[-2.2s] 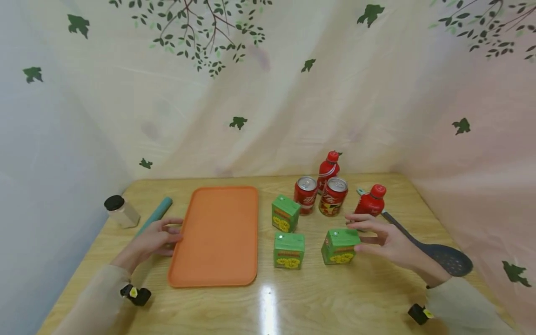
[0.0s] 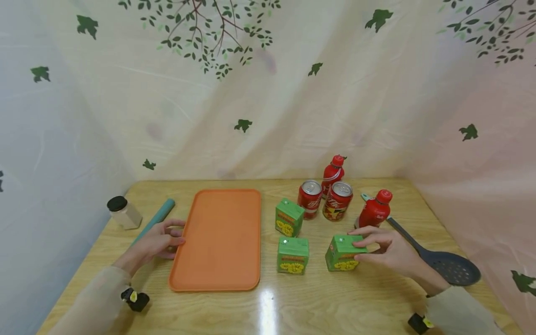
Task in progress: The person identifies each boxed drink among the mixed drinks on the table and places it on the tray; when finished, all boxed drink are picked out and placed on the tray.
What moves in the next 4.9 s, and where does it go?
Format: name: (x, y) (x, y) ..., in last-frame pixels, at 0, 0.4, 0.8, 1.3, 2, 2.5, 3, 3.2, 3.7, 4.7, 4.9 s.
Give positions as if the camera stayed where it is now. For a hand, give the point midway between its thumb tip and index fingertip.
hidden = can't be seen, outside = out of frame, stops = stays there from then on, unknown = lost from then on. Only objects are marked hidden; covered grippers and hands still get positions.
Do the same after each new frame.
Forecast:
green drink carton: (345, 253) (345, 241) (332, 219) (302, 212) (245, 220) (223, 235) (216, 248) (215, 251) (214, 254) (215, 259) (215, 259)
right hand: (356, 251) (356, 239) (344, 219) (312, 209) (252, 218) (226, 232) (218, 245) (216, 248) (215, 252) (216, 258) (217, 258)

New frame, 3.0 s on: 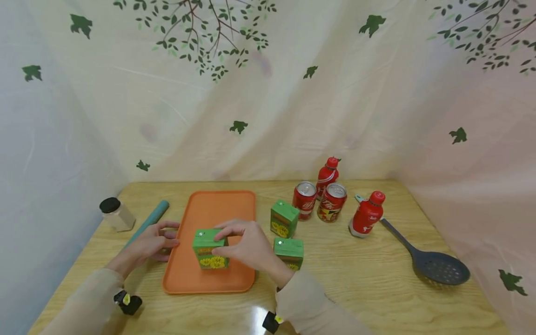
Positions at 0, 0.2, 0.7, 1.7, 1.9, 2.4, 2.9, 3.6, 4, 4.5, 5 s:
green drink carton: (211, 249) (210, 252) (209, 256) stops
right hand: (212, 246) (211, 249) (210, 253) (211, 260) (211, 260) (213, 256) (258, 223) (304, 243) (306, 254) (301, 256) (300, 256)

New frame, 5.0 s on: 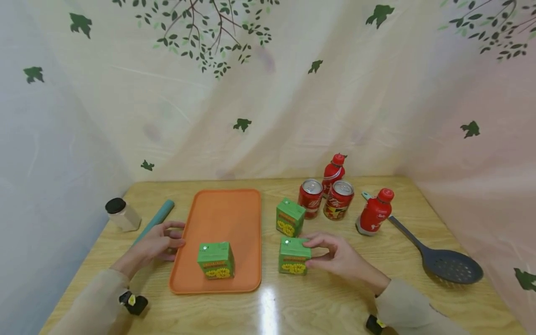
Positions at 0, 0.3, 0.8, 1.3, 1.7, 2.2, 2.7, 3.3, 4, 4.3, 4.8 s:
green drink carton: (294, 256) (294, 256) (294, 256) (294, 256) (289, 254) (269, 238) (243, 225) (224, 224) stops
right hand: (307, 256) (307, 256) (307, 255) (305, 255) (301, 254) (280, 238) (252, 224) (231, 221) (229, 216) stops

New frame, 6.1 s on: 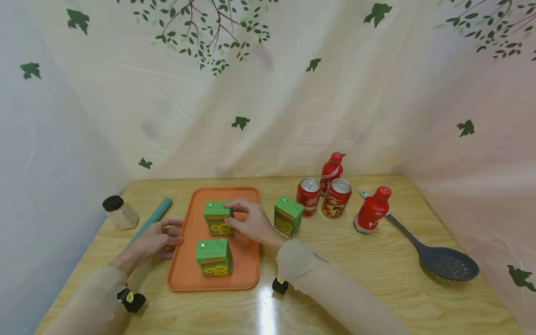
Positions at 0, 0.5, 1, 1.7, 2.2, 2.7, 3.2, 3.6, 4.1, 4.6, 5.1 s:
right hand: (225, 214) (233, 211) (275, 203) (292, 218) (292, 215) (291, 217) (290, 216) stops

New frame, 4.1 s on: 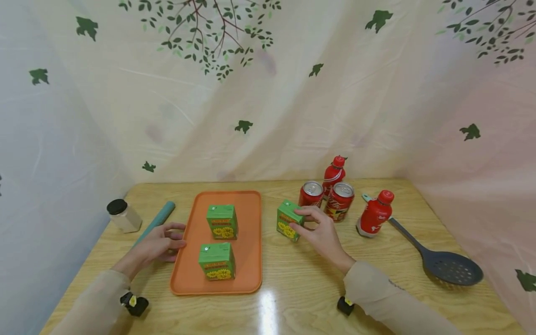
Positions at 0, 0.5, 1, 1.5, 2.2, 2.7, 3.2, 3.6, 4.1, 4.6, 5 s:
green drink carton: (291, 221) (290, 221) (288, 220) (286, 212) (280, 206) (277, 203) (266, 199) (253, 198) (239, 196) (230, 195) (227, 197)
right hand: (293, 219) (293, 218) (291, 216) (293, 208) (287, 203) (282, 200) (271, 195) (257, 194) (239, 191) (230, 190) (229, 194)

